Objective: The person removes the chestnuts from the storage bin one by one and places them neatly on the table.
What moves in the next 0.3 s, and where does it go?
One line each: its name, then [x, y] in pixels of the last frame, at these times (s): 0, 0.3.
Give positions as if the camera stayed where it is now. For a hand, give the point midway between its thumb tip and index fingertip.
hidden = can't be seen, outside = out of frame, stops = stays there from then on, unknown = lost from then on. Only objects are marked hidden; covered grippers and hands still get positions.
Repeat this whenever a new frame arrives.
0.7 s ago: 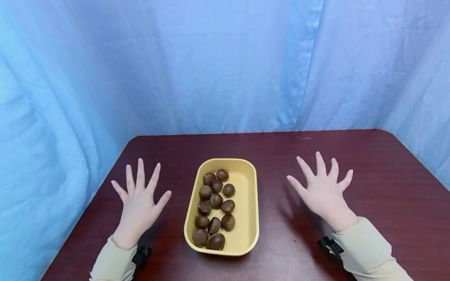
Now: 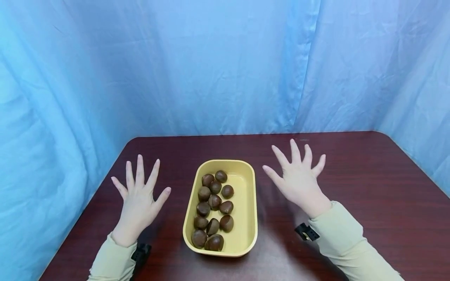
right hand: [272, 156] [244, 146]

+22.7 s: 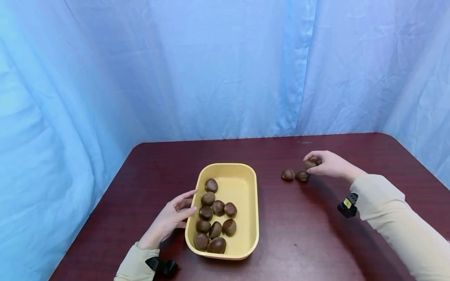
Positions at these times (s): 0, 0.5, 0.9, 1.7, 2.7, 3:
brown chestnut: [311, 164] [322, 170] [319, 174] [319, 175] stops
right hand: [307, 166] [320, 172] [317, 174] [318, 178] [320, 172] [317, 167]

